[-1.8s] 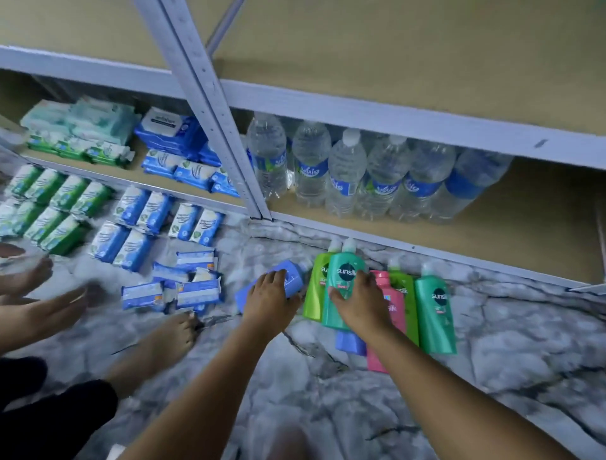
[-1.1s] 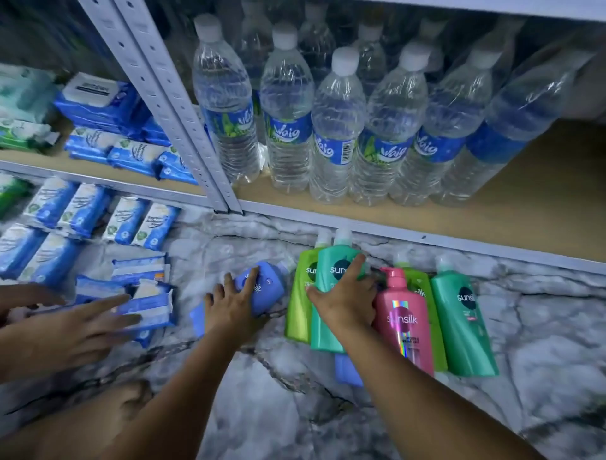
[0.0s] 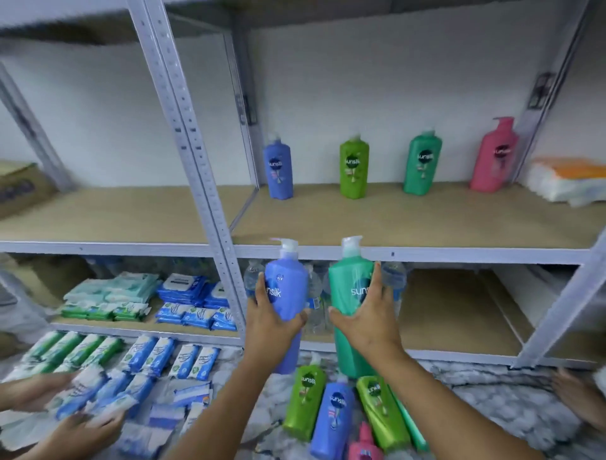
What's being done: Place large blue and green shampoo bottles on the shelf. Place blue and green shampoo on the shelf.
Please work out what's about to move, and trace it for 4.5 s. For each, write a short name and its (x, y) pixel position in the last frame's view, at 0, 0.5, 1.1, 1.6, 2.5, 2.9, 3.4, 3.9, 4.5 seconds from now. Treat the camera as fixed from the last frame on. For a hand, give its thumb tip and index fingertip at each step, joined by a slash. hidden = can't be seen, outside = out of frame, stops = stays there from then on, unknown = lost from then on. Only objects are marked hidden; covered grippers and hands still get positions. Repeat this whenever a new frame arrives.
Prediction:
blue Sunsilk pump bottle: (287, 308) (284, 203) (267, 200) stops
teal green Sunsilk pump bottle: (354, 311) (332, 199) (314, 199) stops
blue Sunsilk pump bottle: (333, 417) (333, 417) (333, 417) (333, 417) (333, 417) (333, 417) (339, 410) (340, 411) (338, 393)
lime green Sunsilk pump bottle: (382, 410) (382, 410) (382, 410) (382, 410) (382, 410) (382, 410) (375, 404) (373, 406) (377, 396)
left hand: (308, 309)/(261, 272) (304, 212)/(264, 181) (288, 205)/(246, 188) (289, 223)/(249, 203) (318, 298)/(303, 280) (344, 379)/(329, 360) (350, 419)/(330, 395) (355, 426)/(326, 391) (351, 406)/(322, 373)
right hand: (328, 309)/(378, 260) (312, 207)/(358, 161) (295, 207)/(336, 176) (298, 221)/(329, 200) (347, 292)/(363, 278) (377, 387)/(393, 374) (363, 405)/(381, 387) (359, 412)/(384, 381) (364, 402)/(386, 368)

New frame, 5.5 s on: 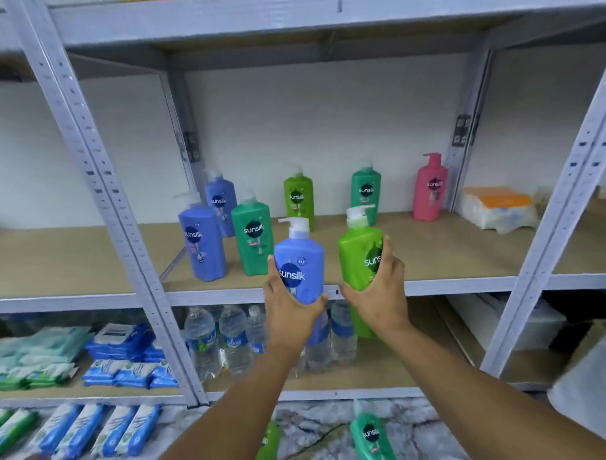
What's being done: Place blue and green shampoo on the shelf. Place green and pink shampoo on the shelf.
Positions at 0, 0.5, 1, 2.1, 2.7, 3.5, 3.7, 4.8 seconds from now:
blue Sunsilk pump bottle: (300, 280) (300, 238) (298, 232) stops
lime green Sunsilk pump bottle: (364, 272) (349, 235) (350, 230) (349, 226) (345, 230) stops
lime green Sunsilk pump bottle: (269, 441) (269, 441) (269, 441) (269, 441) (269, 441) (254, 458) outside (259, 453)
left hand: (326, 295)/(271, 256) (323, 249)/(277, 222) (322, 243)/(276, 219) (316, 246)/(277, 223) (286, 340)/(267, 312) outside outside outside/(242, 434)
right hand: (340, 285)/(387, 236) (329, 241)/(374, 206) (327, 236)/(369, 205) (332, 242)/(369, 215) (330, 328)/(352, 305) outside outside outside/(335, 454)

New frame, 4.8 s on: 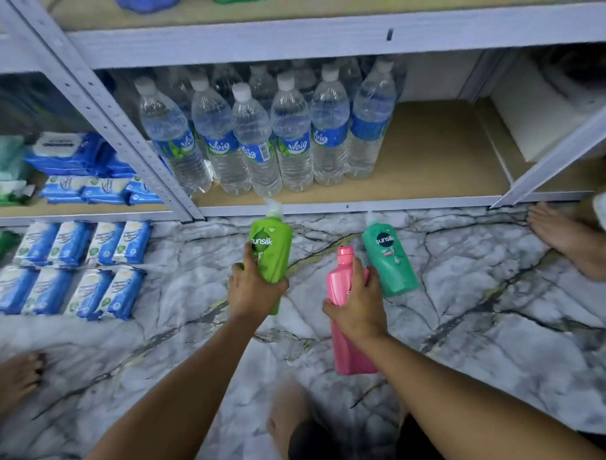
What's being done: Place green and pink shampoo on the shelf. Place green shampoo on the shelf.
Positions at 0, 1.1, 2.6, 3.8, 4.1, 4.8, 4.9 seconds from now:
lime green Sunsilk pump bottle: (269, 258) hidden outside outside stops
pink Sunsilk pump bottle: (350, 315) hidden outside outside stops

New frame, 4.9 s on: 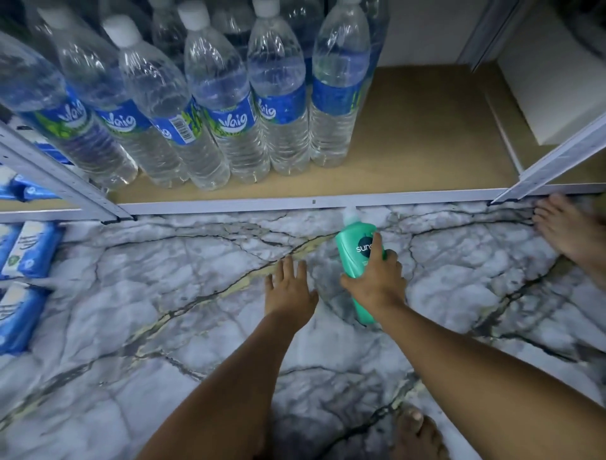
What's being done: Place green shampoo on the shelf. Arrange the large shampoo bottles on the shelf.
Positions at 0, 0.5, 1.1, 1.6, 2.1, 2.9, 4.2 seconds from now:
left hand: (315, 285)/(300, 256) (469, 46)/outside outside outside outside outside unknown
right hand: (341, 276)/(378, 234) (461, 167)/outside unknown

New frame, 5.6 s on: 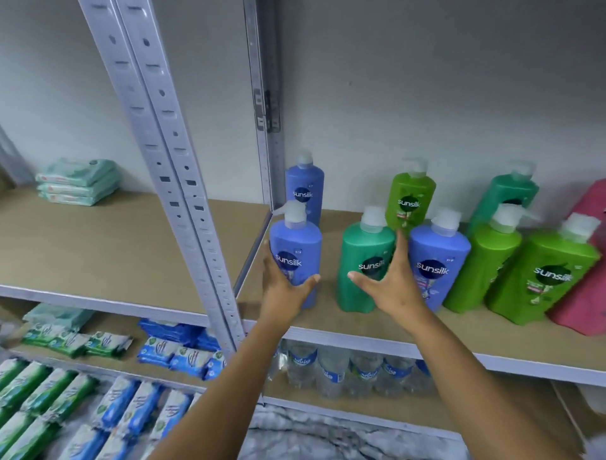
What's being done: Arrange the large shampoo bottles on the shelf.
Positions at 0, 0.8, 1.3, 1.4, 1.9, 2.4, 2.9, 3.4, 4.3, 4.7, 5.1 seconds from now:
blue Sunsilk pump bottle: (295, 258) (295, 240) (297, 235) (297, 233) (298, 220) (300, 215) (309, 213) stops
teal green Sunsilk pump bottle: (365, 266) (363, 260) (360, 257) (360, 255) (359, 254) (358, 253) (360, 258) (359, 259) (356, 262) (353, 265) (349, 265)
blue Sunsilk pump bottle: (436, 266) (436, 266) (436, 266) (436, 266) (436, 266) (436, 266) (436, 266) (436, 266) (436, 266) (426, 270) (419, 270)
left hand: (320, 277)/(273, 241) (311, 267)/(282, 242) (304, 265)/(286, 242) (303, 264)/(287, 241) (307, 249)/(289, 225) (311, 244)/(289, 226) (354, 271)/(338, 255) (370, 266)/(352, 245) (366, 271)/(347, 247) (366, 275)/(346, 250) (361, 276)/(342, 251)
right hand: (348, 274)/(387, 229) (342, 284)/(374, 248) (338, 286)/(366, 260) (338, 286)/(366, 260) (338, 285)/(366, 256) (339, 285)/(366, 256) (394, 301)/(404, 279) (483, 279)/(521, 257) (463, 280)/(491, 268) (416, 279)/(454, 255) (409, 272)/(442, 260)

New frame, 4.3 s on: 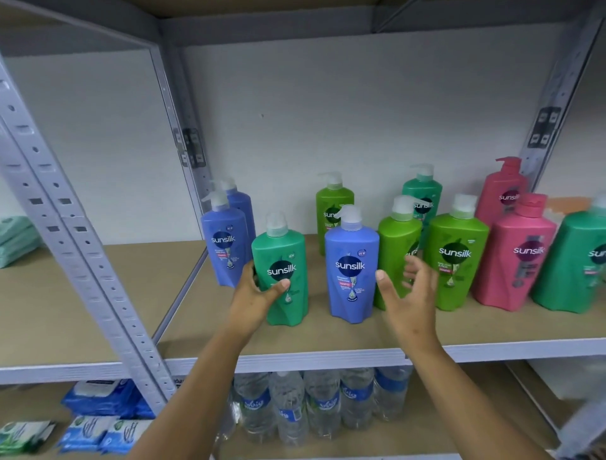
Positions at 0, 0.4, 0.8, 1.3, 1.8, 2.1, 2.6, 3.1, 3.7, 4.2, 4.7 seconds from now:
teal green Sunsilk pump bottle: (281, 274) (278, 277) (275, 279) (237, 281) (224, 281) stops
blue Sunsilk pump bottle: (351, 270) (347, 269) (343, 271) (301, 274) (281, 276) stops
lime green Sunsilk pump bottle: (398, 258) (398, 258) (398, 258) (398, 258) (398, 258) (398, 258) (398, 258) (393, 259) (379, 260) (356, 261) (356, 260)
lime green Sunsilk pump bottle: (454, 258) (454, 258) (454, 258) (454, 258) (454, 258) (454, 258) (454, 258) (452, 259) (445, 261) (437, 262) (437, 262)
left hand: (288, 280)/(269, 260) (286, 283)/(268, 262) (281, 285)/(263, 264) (244, 286)/(231, 263) (226, 286)/(209, 264) (237, 304)/(213, 276) (373, 285)/(356, 263) (400, 280)/(380, 255) (386, 280)/(367, 259) (357, 281)/(342, 259) (352, 273)/(338, 256)
right hand: (374, 269)/(401, 256) (333, 277)/(369, 250) (330, 273)/(360, 257) (293, 277)/(308, 254) (273, 279)/(286, 256) (315, 288)/(327, 262) (456, 280)/(476, 256) (445, 271)/(467, 247) (436, 274)/(450, 253) (450, 278)/(479, 250) (366, 267)/(366, 241)

